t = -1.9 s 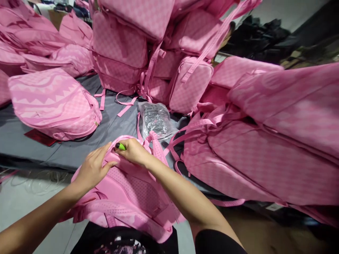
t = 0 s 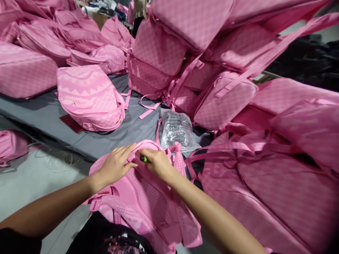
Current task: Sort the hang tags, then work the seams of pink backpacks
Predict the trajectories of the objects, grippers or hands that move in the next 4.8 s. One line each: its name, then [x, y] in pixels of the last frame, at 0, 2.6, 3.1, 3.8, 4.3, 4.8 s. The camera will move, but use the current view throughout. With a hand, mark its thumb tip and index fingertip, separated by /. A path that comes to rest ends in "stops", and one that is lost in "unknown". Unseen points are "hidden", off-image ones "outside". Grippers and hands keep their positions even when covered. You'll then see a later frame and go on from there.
pink checkered backpack: [146, 198] outside stops
pink shark-mouth backpack: [90, 97] [98, 104] [110, 87] [126, 179] [156, 185] [161, 185]
green marker pen: [144, 159] hidden [179, 186] [133, 177] [188, 181] [183, 183]
left hand: [135, 163]/[136, 145] [132, 119]/[117, 108] [109, 73]/[105, 82] [122, 180]/[125, 164] [158, 182]/[161, 173] [166, 142]/[164, 139]

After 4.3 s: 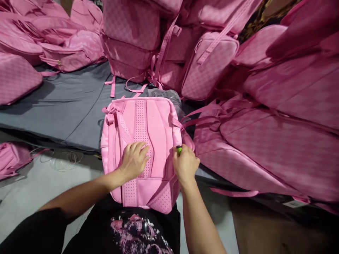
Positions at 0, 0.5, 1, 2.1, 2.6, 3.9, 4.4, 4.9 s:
pink shark-mouth backpack: [141, 152] [140, 154] [142, 156] [142, 153] [140, 154] [141, 151] [143, 149] [140, 144]
green marker pen: [179, 150] [175, 153] [174, 153] [171, 116] [154, 102] hidden hidden [202, 235]
left hand: [150, 155]/[151, 146] [153, 118]/[150, 116] [83, 106]/[80, 97] [61, 122]/[60, 121] [136, 107]/[138, 106] [151, 118]/[152, 116] [149, 115]/[147, 118] [92, 122]/[85, 108]
right hand: [175, 147]/[181, 145] [172, 151]/[175, 147] [171, 150]/[175, 146] [165, 113]/[163, 109] [151, 102]/[150, 103] unknown

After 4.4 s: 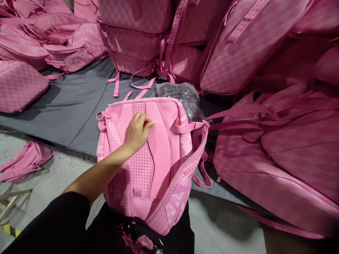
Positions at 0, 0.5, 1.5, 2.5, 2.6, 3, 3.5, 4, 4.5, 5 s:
pink shark-mouth backpack: [146, 162] [142, 156] [128, 160] [137, 157] [137, 157] [138, 152] [137, 149] [136, 150] [159, 172] [127, 175]
green marker pen: hidden outside [174, 184] [206, 185] [198, 180] [196, 182] [194, 180] [193, 178] [174, 166] [210, 248]
left hand: [152, 121]/[149, 125] [85, 133]/[75, 118] [167, 163]/[156, 155] [165, 163]/[168, 161] [166, 164]/[167, 162] [169, 165]/[165, 166] [168, 160]/[165, 161] [166, 158]/[164, 159] unknown

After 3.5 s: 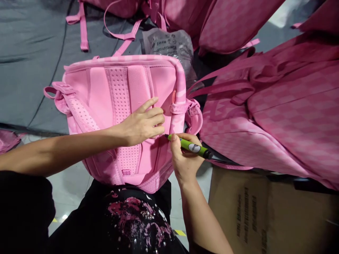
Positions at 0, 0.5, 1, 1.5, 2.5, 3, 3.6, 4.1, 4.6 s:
pink shark-mouth backpack: [124, 121] [123, 122] [150, 142] [117, 154] [146, 155] [148, 159] [143, 156] [144, 152] [140, 151]
green marker pen: [188, 146] [187, 144] [167, 135] [213, 207] [170, 167] [174, 156] [170, 154] [171, 153] [164, 150]
right hand: [173, 135]/[173, 137] [173, 131]/[172, 134] [154, 131]/[163, 131] [190, 209]/[183, 177] [159, 158]/[159, 151] [164, 153]/[166, 142] [162, 154]/[155, 146] [159, 151]/[152, 144] [157, 150]/[151, 144]

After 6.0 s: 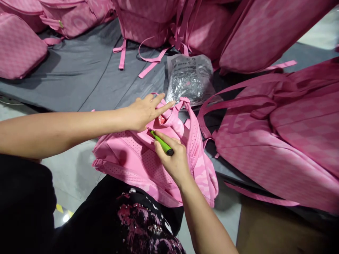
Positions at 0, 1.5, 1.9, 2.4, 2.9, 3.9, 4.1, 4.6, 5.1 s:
pink shark-mouth backpack: [155, 157] [160, 154] [156, 152] [155, 152] [156, 151] [149, 149] [148, 148] [149, 152] [139, 161]
green marker pen: [162, 143] [152, 139] [149, 135] [150, 135] [152, 137] [198, 108] [205, 104] [233, 126] [189, 162]
small metal snips: hidden hidden hidden hidden hidden hidden hidden [211, 114] [162, 138]
left hand: [146, 125]/[174, 102] [137, 118]/[160, 96] [138, 118]/[158, 98] [138, 117]/[158, 99] [137, 115]/[157, 99] [138, 115]/[157, 99] [138, 115]/[157, 99] [138, 117]/[156, 100] [150, 129]/[153, 136]
right hand: [155, 141]/[153, 132] [145, 135]/[143, 127] [144, 134]/[141, 127] [143, 134]/[141, 126] [142, 133]/[140, 125] [187, 105]/[194, 100] [195, 103]/[196, 105] [219, 116]/[223, 116] [180, 146]/[167, 141]

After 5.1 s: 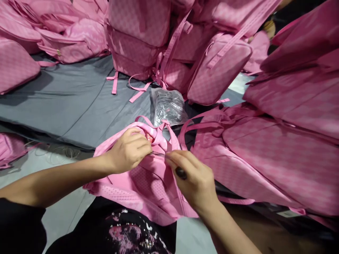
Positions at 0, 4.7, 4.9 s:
pink checkered backpack: [313, 35] [313, 35] [308, 57]
green marker pen: [181, 173] [270, 170] [258, 156]
pink checkered backpack: [233, 169] [284, 143] [294, 137]
pink checkered backpack: [283, 159] [283, 159] [308, 128]
pink checkered backpack: [297, 99] [297, 99] [305, 106]
left hand: [148, 148]/[150, 153] outside outside
right hand: [173, 160]/[163, 157] [288, 147]/[257, 149] [269, 138]/[242, 145]

